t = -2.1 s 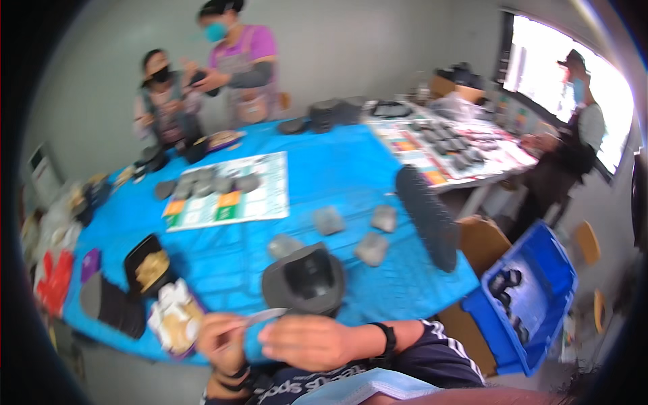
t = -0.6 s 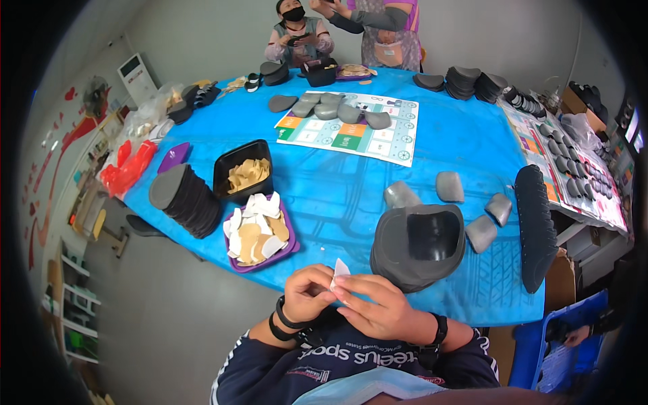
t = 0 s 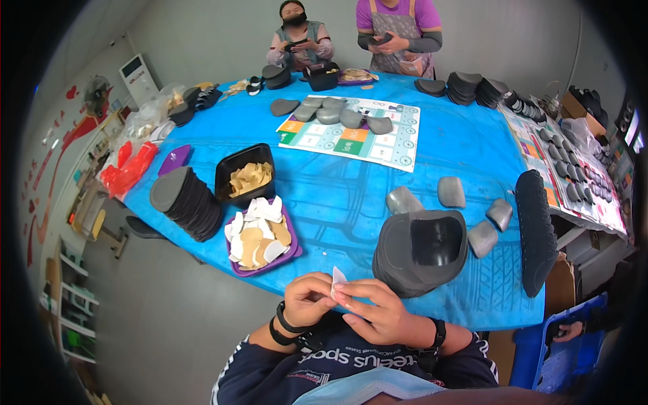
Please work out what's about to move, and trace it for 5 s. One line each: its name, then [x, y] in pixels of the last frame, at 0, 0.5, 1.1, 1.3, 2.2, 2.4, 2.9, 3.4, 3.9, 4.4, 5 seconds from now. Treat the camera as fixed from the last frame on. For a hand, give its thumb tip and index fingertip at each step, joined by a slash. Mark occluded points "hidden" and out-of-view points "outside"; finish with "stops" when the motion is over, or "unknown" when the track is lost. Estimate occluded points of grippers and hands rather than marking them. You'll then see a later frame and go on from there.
white adhesive patch: [338, 280] [347, 278] [421, 295] [432, 288] [438, 294] [477, 279] [461, 272] [441, 256] [430, 260] [427, 267] [434, 261]
tan backing paper: hidden [344, 282] [276, 188] [235, 163] hidden hidden hidden hidden hidden hidden hidden
curved dark toe cap: [436, 241] [436, 241] [436, 241] [436, 241] [436, 241] [436, 241] [433, 239] [434, 225] [418, 239] [421, 245] [429, 251]
grey oval fabric piece: [422, 245] [422, 245] [422, 245] [422, 245] [422, 245] [422, 245] [422, 245] [444, 214] [427, 227] [431, 234] [433, 237]
left hand: [334, 299]/[334, 292] [346, 296]/[344, 292] [259, 196]/[258, 194] [231, 163]/[230, 160] [404, 292]/[418, 283] [405, 228]/[399, 191] [417, 225]/[420, 198] [392, 224]/[395, 203] [380, 244]/[377, 228] [382, 246]/[389, 230] [420, 256]/[415, 243]
right hand: [346, 313]/[338, 293] [352, 302]/[356, 293] [435, 300]/[445, 299] [451, 294]/[461, 293] [447, 295]/[494, 282] [486, 291]/[521, 289] [485, 276]/[525, 265] [463, 252]/[510, 238] [445, 264]/[487, 248] [441, 269]/[488, 265] [453, 270]/[496, 261]

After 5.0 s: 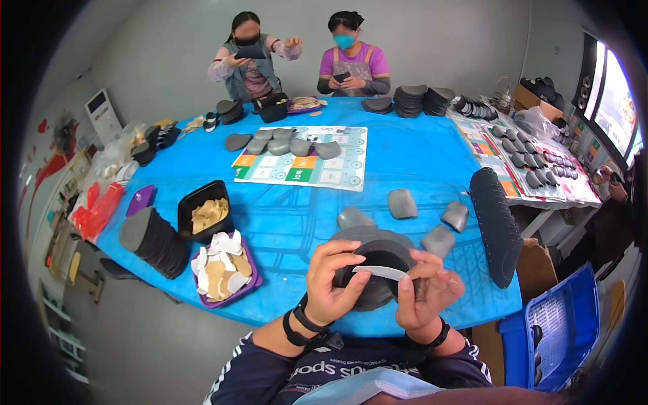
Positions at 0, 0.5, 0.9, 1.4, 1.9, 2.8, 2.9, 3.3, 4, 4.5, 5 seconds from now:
white adhesive patch: [380, 271] [383, 259] [382, 257] [386, 254] [396, 254] [390, 247] [389, 249] [394, 247] [391, 253] [387, 268] [391, 287]
curved dark toe cap: [377, 263] [379, 254] [378, 265] [382, 258] [390, 260] [384, 259] [383, 260] [388, 260] [386, 262] [385, 275] [385, 292]
grey oval fabric piece: [375, 249] [377, 241] [378, 245] [382, 242] [393, 243] [386, 239] [385, 240] [388, 239] [388, 245] [386, 263] [390, 280]
left hand: [366, 269]/[359, 257] [363, 258]/[356, 248] [362, 256]/[355, 248] [368, 258]/[357, 252] [375, 256]/[364, 255] [373, 249]/[363, 251] [372, 249]/[362, 252] [375, 249]/[365, 251] [376, 256]/[364, 224] [372, 266]/[377, 247] [377, 289]/[383, 265]
right hand: [403, 278]/[442, 263] [402, 262]/[444, 254] [405, 263]/[451, 251] [402, 261]/[438, 243] [407, 260]/[431, 250] [402, 253]/[422, 254] [400, 253]/[423, 254] [403, 253]/[430, 253] [402, 257]/[425, 244] [404, 271]/[408, 245] [423, 347]/[446, 249]

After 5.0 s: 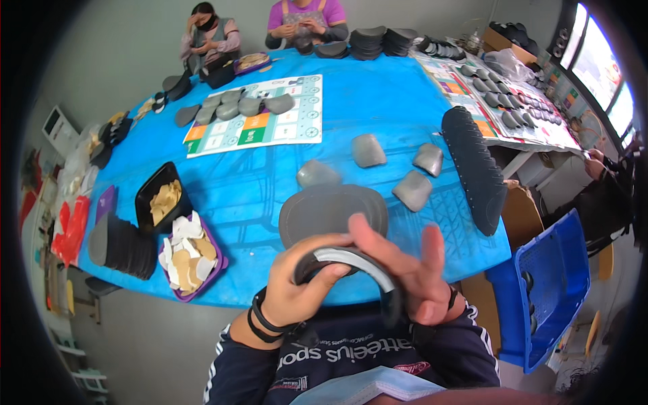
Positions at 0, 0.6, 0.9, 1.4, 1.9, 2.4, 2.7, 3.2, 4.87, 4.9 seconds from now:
white adhesive patch: [356, 263] [443, 253] hidden hidden hidden hidden hidden hidden hidden hidden
curved dark toe cap: [352, 265] [436, 256] hidden hidden hidden hidden hidden hidden hidden hidden
grey oval fabric piece: [354, 253] [443, 244] [515, 210] [493, 203] [490, 201] [491, 206] [491, 206] [486, 220] stops
curved dark toe cap: [412, 190] [412, 190] [412, 190] [412, 190] [412, 190] [412, 190] [412, 190] [412, 190] [385, 243] [379, 251]
left hand: [343, 262]/[345, 234] [356, 280]/[317, 216] [244, 251]/[219, 223] [256, 245]/[242, 224] [262, 245]/[248, 224] [266, 246]/[251, 230] [273, 246]/[259, 227] [271, 247]/[259, 229] [294, 269]/[289, 255] [304, 269]/[299, 254]
right hand: [405, 332]/[420, 213] [419, 321]/[431, 223] [489, 213]/[530, 204] [476, 208]/[510, 200] [473, 208]/[508, 197] [481, 213]/[510, 201] [479, 212]/[507, 202] [491, 212]/[513, 209] [447, 262]/[415, 192] [433, 283]/[412, 196]

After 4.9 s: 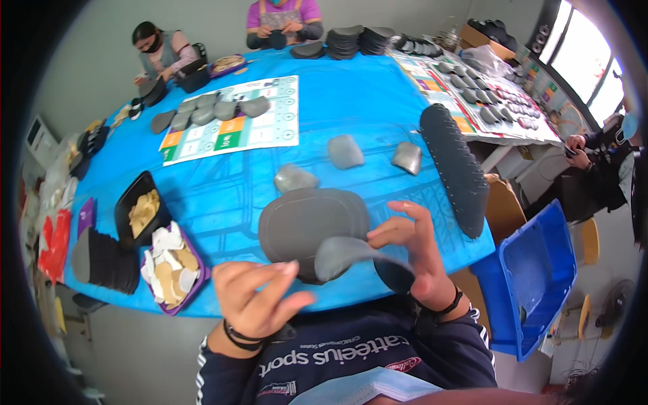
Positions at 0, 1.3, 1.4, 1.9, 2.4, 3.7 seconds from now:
curved dark toe cap: [364, 258] [432, 221] [424, 232] [327, 241] [332, 233] [333, 233]
grey oval fabric piece: [313, 226] [303, 226] [297, 216] [313, 208] stops
left hand: [288, 279]/[282, 264] [278, 231]/[256, 228] [272, 227]/[259, 216] [280, 236]/[256, 205] [282, 239]/[263, 207] [285, 243]/[265, 214]
right hand: [422, 287]/[395, 198] [451, 213]/[441, 217] [443, 217]/[435, 232] [360, 250]/[370, 254] [364, 247]/[372, 250] [364, 247]/[373, 248]

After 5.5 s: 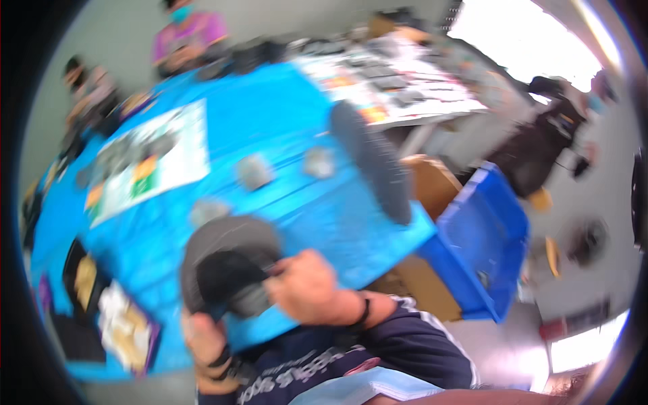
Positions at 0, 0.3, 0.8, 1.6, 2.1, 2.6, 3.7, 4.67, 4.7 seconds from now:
curved dark toe cap: [231, 271] [223, 279] [243, 312] [224, 300] [225, 305] [255, 278] [247, 269] [233, 267] [231, 267]
grey oval fabric piece: [228, 248] [222, 248] [183, 238] [202, 256] [211, 264] [232, 250] [224, 253] [220, 247] [219, 246]
left hand: [203, 307]/[197, 282] [166, 280]/[179, 254] [142, 260]/[142, 247] [170, 280]/[163, 257] [182, 293]/[169, 272] [210, 291]/[187, 259] [206, 296]/[191, 265] [165, 333]/[196, 263] [166, 333]/[195, 263]
right hand: [270, 278]/[281, 282] [267, 284]/[277, 287] [280, 292]/[287, 289] [260, 285]/[267, 285] [262, 288]/[271, 287] [283, 276]/[295, 280] [279, 271]/[286, 271] [272, 273]/[283, 281] [271, 274]/[283, 282]

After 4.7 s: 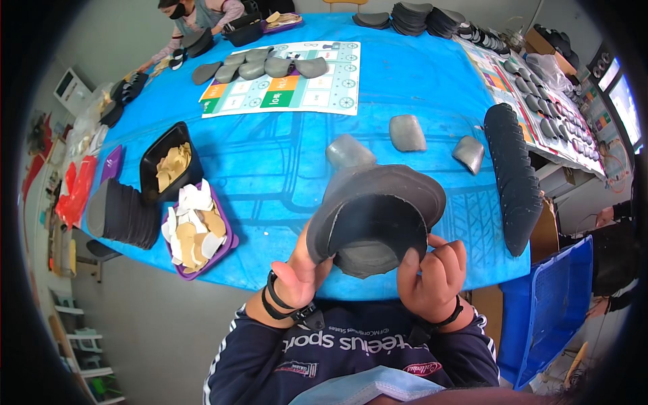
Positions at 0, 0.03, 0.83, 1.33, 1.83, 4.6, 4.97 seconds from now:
curved dark toe cap: [377, 222] [376, 222] [362, 227] [322, 175] [358, 149] hidden hidden
grey oval fabric piece: [373, 195] [373, 194] [371, 198] [329, 111] [349, 108] hidden hidden
left hand: [259, 262]/[329, 199] [260, 263]/[330, 199] [328, 241]/[325, 205] [249, 194]/[218, 162] [291, 151]/[278, 111] [388, 145]/[386, 127] [327, 149]/[323, 131]
right hand: [409, 245]/[418, 257] [409, 245]/[417, 258] [382, 270]/[401, 281] [399, 274]/[412, 234] [401, 235]/[420, 186] [387, 158]/[424, 58] [351, 177]/[373, 130]

